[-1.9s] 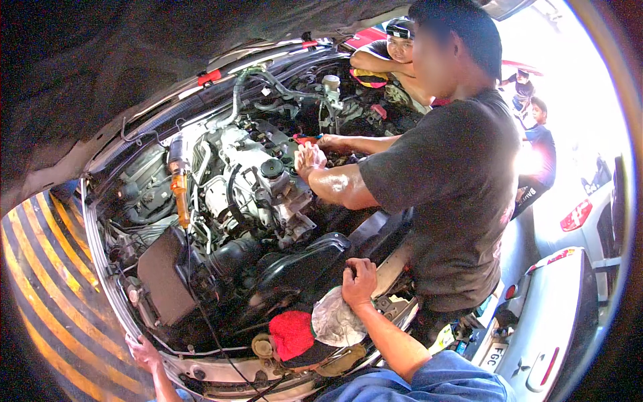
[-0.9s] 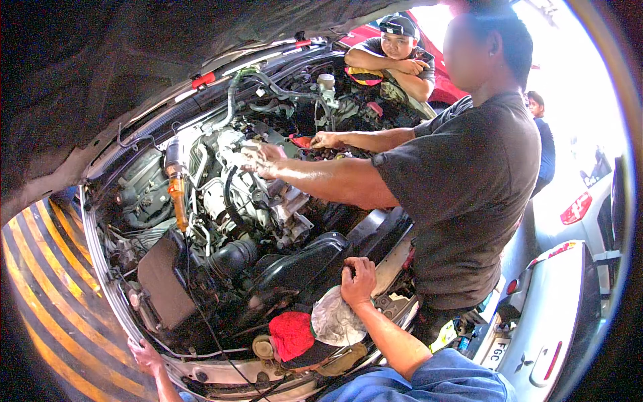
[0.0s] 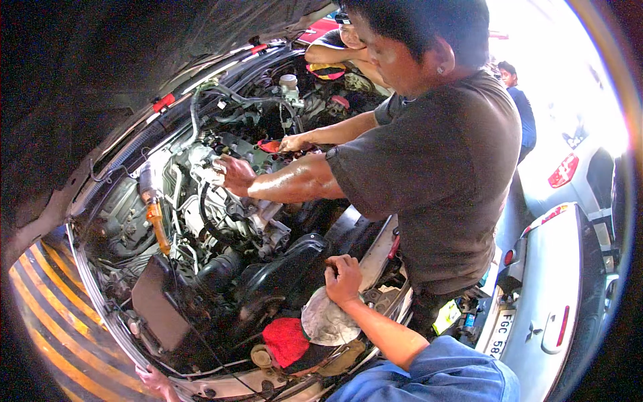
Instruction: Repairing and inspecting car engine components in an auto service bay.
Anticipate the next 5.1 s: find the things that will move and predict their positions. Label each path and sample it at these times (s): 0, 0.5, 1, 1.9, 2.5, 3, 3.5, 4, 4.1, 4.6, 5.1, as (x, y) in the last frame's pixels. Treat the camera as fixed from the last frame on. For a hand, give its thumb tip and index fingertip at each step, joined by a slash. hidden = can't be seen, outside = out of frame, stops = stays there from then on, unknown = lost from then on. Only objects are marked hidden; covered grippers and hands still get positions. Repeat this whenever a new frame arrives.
left hand: (143, 364)/(133, 363) (145, 366)/(135, 364) (148, 364)/(132, 362) (149, 363)/(131, 362) (148, 362)/(132, 362) (146, 359)/(132, 360) (141, 355)/(128, 357) (143, 355)/(131, 358) (142, 356)/(129, 356) (138, 350)/(123, 351) (145, 358)/(131, 358)

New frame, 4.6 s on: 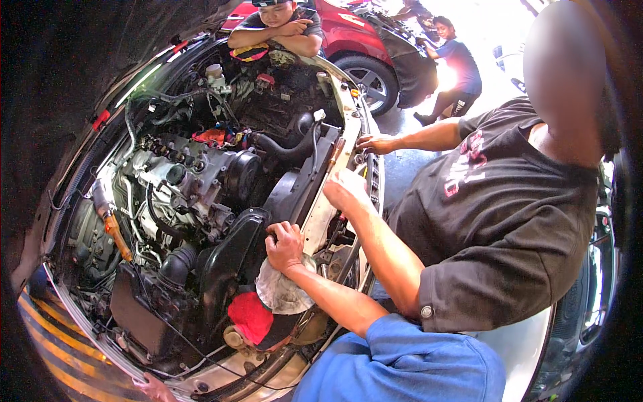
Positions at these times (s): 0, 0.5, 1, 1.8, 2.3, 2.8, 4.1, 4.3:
left hand: (136, 368)/(125, 373) (144, 374)/(133, 378) stops

